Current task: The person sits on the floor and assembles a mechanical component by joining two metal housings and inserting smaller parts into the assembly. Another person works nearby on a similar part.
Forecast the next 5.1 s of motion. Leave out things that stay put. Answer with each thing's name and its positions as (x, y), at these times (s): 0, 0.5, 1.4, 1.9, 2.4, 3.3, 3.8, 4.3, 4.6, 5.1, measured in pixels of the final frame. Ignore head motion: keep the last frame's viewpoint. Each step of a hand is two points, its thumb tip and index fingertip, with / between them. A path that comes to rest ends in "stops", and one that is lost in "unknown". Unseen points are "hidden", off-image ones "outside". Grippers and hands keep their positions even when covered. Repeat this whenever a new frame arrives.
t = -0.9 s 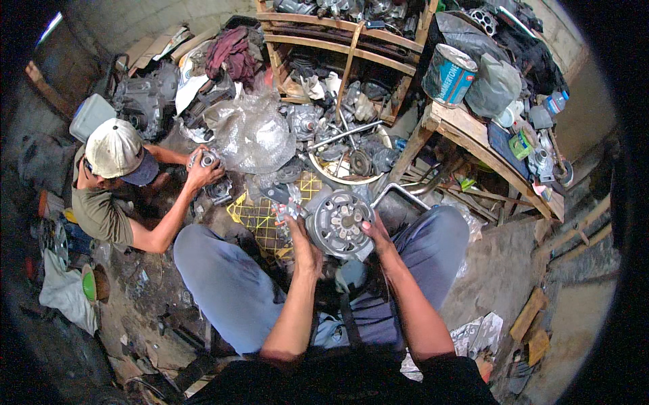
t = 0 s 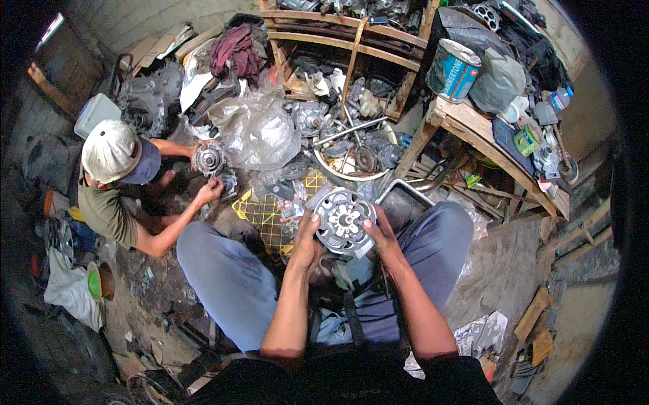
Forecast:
round silver metal housing: (345, 222) (343, 222) (342, 220) (342, 222) (346, 217) (369, 213) (358, 224) (349, 225) (349, 231) (347, 232)
left hand: (316, 215)/(320, 201) (318, 219)/(314, 207) (317, 221)/(321, 202) (319, 230)/(322, 203) (322, 222)/(327, 200) (344, 214)/(344, 197) (341, 212)/(331, 197) (333, 213)/(323, 196) (333, 216)/(327, 196) (336, 220)/(332, 197)
right hand: (362, 222)/(363, 204) (361, 226)/(364, 205) (356, 233)/(361, 205) (351, 240)/(363, 204) (357, 231)/(367, 205) (374, 237)/(389, 207) (384, 220)/(379, 208) (376, 218)/(370, 210) (374, 215)/(368, 215) (373, 215)/(363, 217)

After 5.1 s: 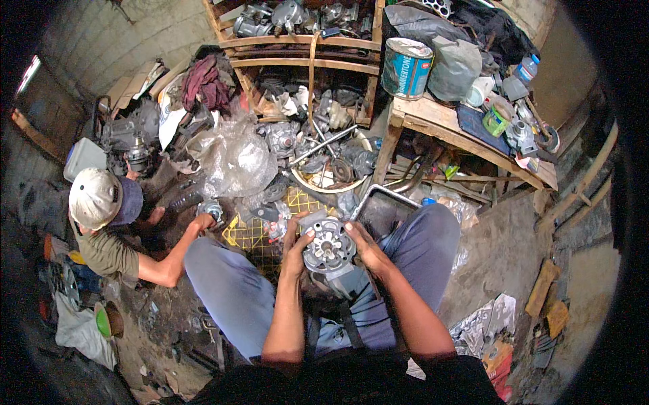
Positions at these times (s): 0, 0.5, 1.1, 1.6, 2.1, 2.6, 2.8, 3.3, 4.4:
round silver metal housing: (328, 244) (351, 228) (335, 209) (293, 166) (321, 187) (363, 188) (361, 183) (344, 177) (330, 185)
rusty perforated metal disc: hidden (377, 276) (363, 270) (405, 227) (368, 208) (367, 183) (365, 181) (347, 175) (336, 184)
left hand: (313, 235)/(308, 213) (340, 225)/(330, 197) (318, 196)/(313, 173) (260, 163)/(286, 147) (284, 189)/(280, 166) (331, 177)/(326, 170) (335, 175)/(332, 168) (312, 173)/(318, 163) (293, 177)/(297, 165)
right hand: (349, 224)/(342, 227) (378, 214)/(356, 223) (378, 195)/(340, 195) (446, 134)/(395, 140) (359, 61)/(327, 93) (335, 101)/(351, 106) (374, 139)/(376, 128) (362, 171)/(360, 137) (334, 229)/(340, 141)

